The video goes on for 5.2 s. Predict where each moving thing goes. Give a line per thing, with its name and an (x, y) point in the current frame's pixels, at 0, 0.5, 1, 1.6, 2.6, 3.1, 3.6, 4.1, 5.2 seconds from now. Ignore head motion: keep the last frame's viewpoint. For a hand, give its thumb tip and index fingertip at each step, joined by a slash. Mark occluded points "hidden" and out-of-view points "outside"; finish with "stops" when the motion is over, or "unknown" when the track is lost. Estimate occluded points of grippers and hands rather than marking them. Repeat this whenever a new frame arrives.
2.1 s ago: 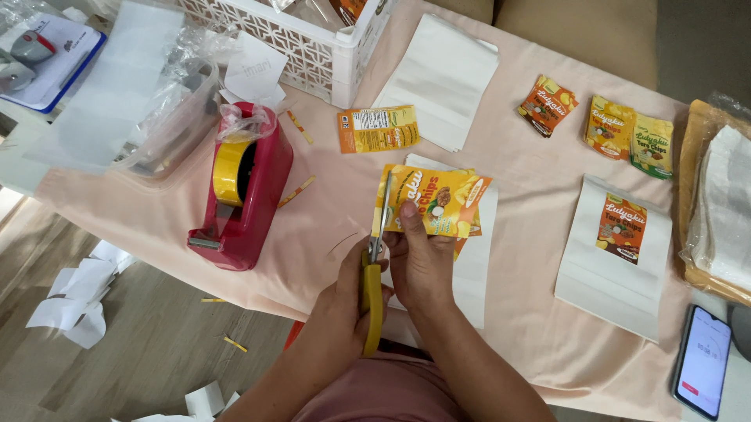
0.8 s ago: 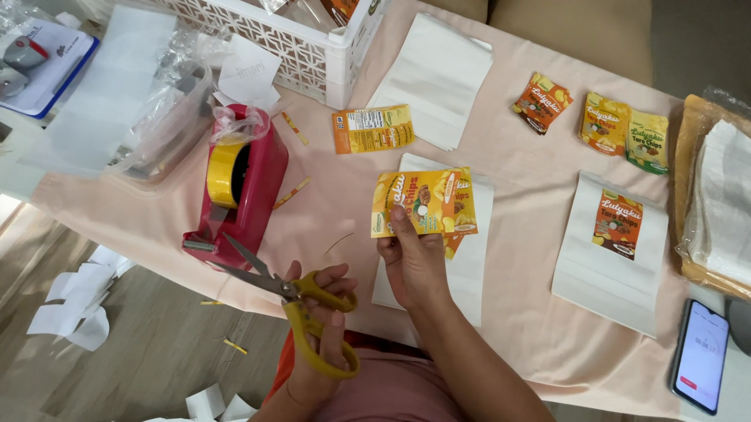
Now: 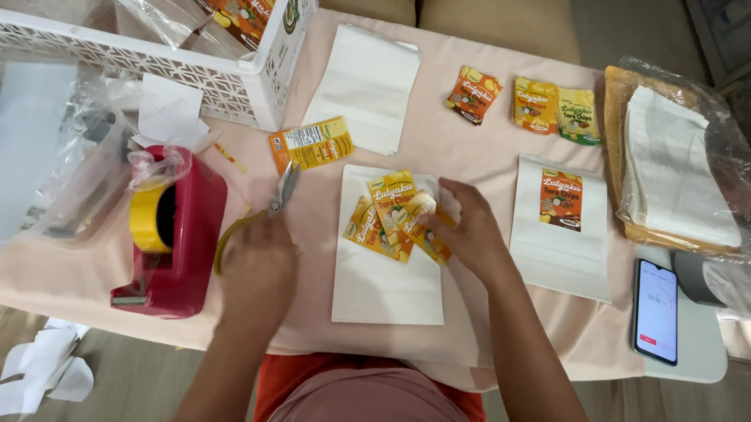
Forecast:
yellow taro chips label: (398, 203) (395, 205) (364, 202) (314, 158) (323, 176) (317, 186) (332, 212) (398, 249) (439, 267)
yellow taro chips label: (375, 230) (405, 232) (373, 212) (326, 170) (325, 153) stops
yellow taro chips label: (431, 237) (411, 253) (370, 232) (319, 184) (308, 170) stops
white paper pouch: (388, 258) (388, 258) (388, 258) (395, 236) (406, 238) stops
left hand: (288, 252)/(273, 221) (390, 221)/(366, 191) (340, 193)/(338, 167) (289, 139)/(286, 130) (287, 174)/(288, 164) (280, 185)/(280, 174) (299, 196)/(303, 184) (372, 223)/(376, 212) (413, 249)/(418, 251)
right hand: (425, 220)/(443, 182) (401, 228)/(415, 191) (410, 219)/(411, 194) (345, 254)/(348, 235) (297, 321)/(289, 267) (283, 361)/(276, 289) (287, 391)/(259, 385) (395, 226)/(400, 211) (423, 249)/(427, 243)

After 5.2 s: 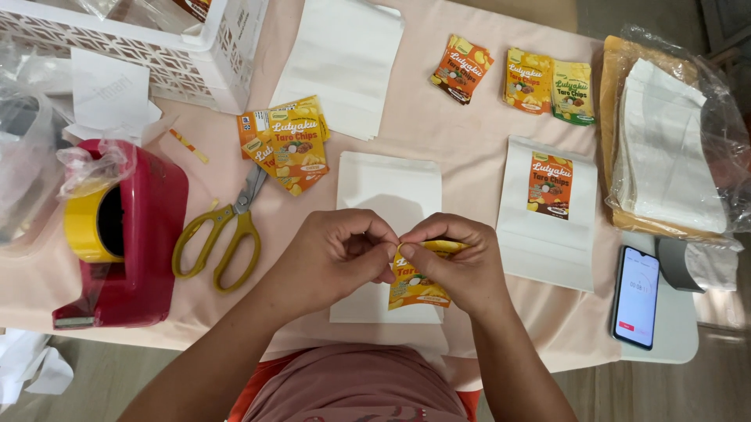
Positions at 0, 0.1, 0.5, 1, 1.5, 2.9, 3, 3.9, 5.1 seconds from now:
yellow taro chips label: (420, 274) (421, 274) (421, 273) (422, 273) (423, 275) (400, 237) (400, 235) (412, 203) (393, 203)
white label backing paper: hidden hidden hidden hidden hidden (385, 218) (389, 214) (406, 193) hidden
left hand: (392, 258)/(397, 259) (394, 256)/(397, 259) (399, 256)/(396, 260) (392, 255)/(392, 268) (396, 258)/(398, 269) (401, 251)/(383, 242) (387, 237)/(388, 241) (384, 203)/(400, 184) (370, 224)/(384, 201)
right hand: (404, 252)/(408, 245) (404, 252)/(408, 245) (408, 254)/(412, 251) (413, 254)/(411, 254) (411, 256)/(414, 255) (402, 247)/(402, 239) (407, 245)/(405, 237) (447, 231)/(435, 190) (399, 221)/(400, 205)

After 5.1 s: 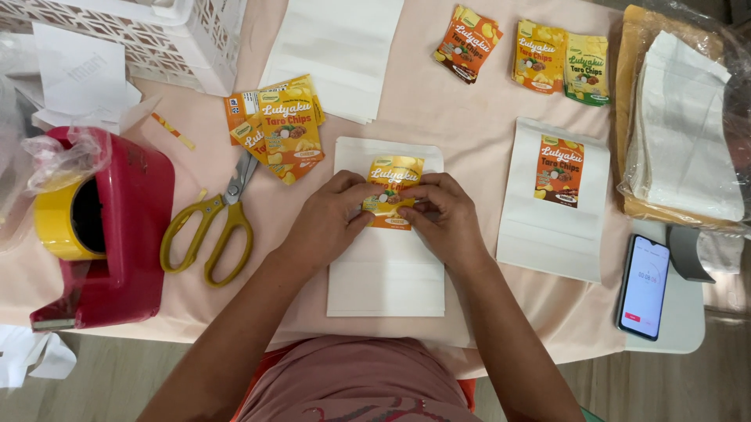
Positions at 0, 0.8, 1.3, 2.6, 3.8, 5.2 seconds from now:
left hand: (368, 214)/(384, 190) (371, 222)/(377, 195) (371, 222)/(376, 195) (380, 219)/(389, 183) (372, 223)/(381, 225) (65, 82)/(74, 87)
right hand: (399, 211)/(401, 195) (402, 215)/(402, 194) (402, 215)/(402, 194) (399, 212)/(394, 178) (380, 165)/(365, 161) (402, 230)/(424, 187)

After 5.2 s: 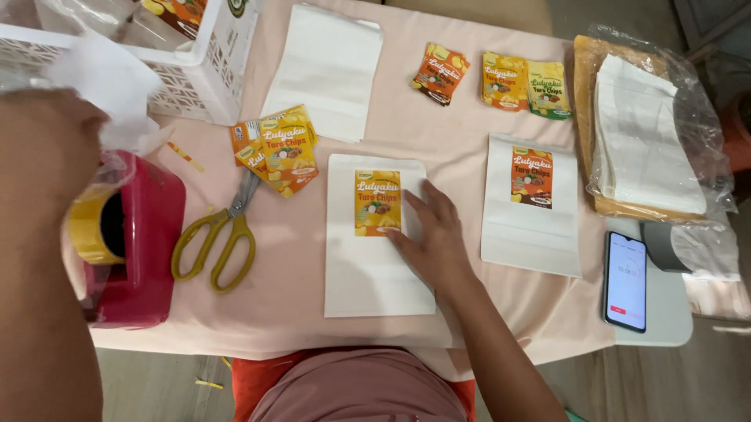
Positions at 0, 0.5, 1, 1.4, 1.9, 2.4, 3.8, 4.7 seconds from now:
yellow taro chips label: (378, 203) (378, 203) (378, 203) (371, 200) (516, 156) (522, 179) stops
yellow taro chips label: (287, 149) (287, 149) (287, 149) (287, 149) (287, 149) (288, 147) (292, 192) (295, 199)
yellow taro chips label: (268, 169) (268, 169) (268, 169) (268, 169) (268, 169) (268, 169) (258, 170) (281, 161)
white paper pouch: (379, 237) (379, 237) (377, 237) (375, 234) (509, 184) (526, 204) stops
white label backing paper: (108, 82) (163, 117) stops
left hand: (98, 116)/(104, 121) (275, 219)/(280, 214) (348, 263)/(332, 225) (361, 274)/(347, 228) (309, 201)/(303, 167) (292, 180)/(283, 155) (292, 221)/(290, 194) (290, 212)/(286, 168)
right hand: (390, 233)/(407, 193) (419, 242)/(433, 212) (413, 250)/(425, 220) (417, 251)/(425, 219) (544, 215)/(563, 185) (564, 220)/(581, 195) (554, 221)/(557, 203) (345, 273)/(343, 242)

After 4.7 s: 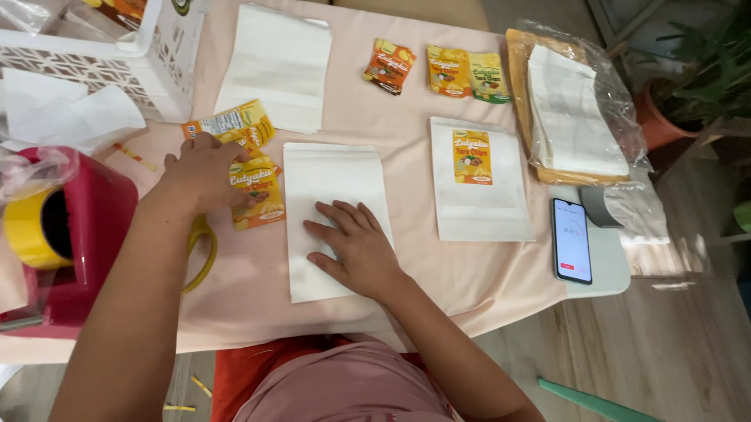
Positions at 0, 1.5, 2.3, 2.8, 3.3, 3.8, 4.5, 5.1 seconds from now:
yellow taro chips label: (256, 192) (356, 191) (347, 182) stops
left hand: (251, 205)/(243, 162) (332, 177)/(337, 178) (327, 176)/(332, 176) (328, 180)/(328, 178) (325, 179)/(323, 178) (321, 179)/(323, 175) (323, 179)/(325, 177) (326, 182)/(323, 181)
right hand: (312, 255)/(307, 226) (342, 179)/(346, 176) (338, 185)/(341, 178) (336, 184)/(338, 176) (334, 179)/(334, 173) (334, 176)/(332, 172) (333, 176)/(333, 174) (337, 186)/(338, 179)

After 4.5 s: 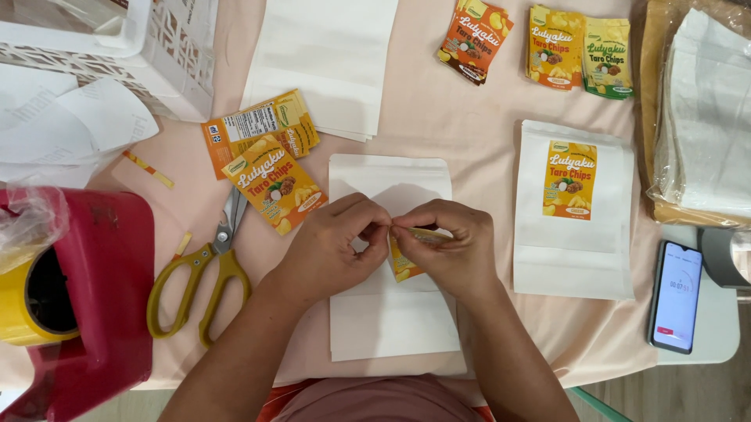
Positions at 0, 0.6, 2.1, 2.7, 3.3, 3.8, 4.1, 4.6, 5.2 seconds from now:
yellow taro chips label: (412, 253) (417, 256) (415, 253) (416, 254) (413, 253) (416, 258) (421, 264) (424, 269) (403, 208)
left hand: (384, 230)/(387, 231) (389, 238)/(386, 239) (385, 234)/(387, 232) (385, 234)/(387, 233) (383, 229)/(387, 230) (388, 235)/(389, 240) (391, 245)/(387, 250) (394, 259)/(390, 256) (390, 234)/(388, 236)
right hand: (397, 226)/(399, 227) (401, 238)/(404, 232) (398, 230)/(399, 227) (401, 230)/(401, 227) (398, 229)/(399, 226) (400, 238)/(403, 232) (401, 250)/(404, 241) (407, 260)/(409, 249) (405, 254)/(437, 170)

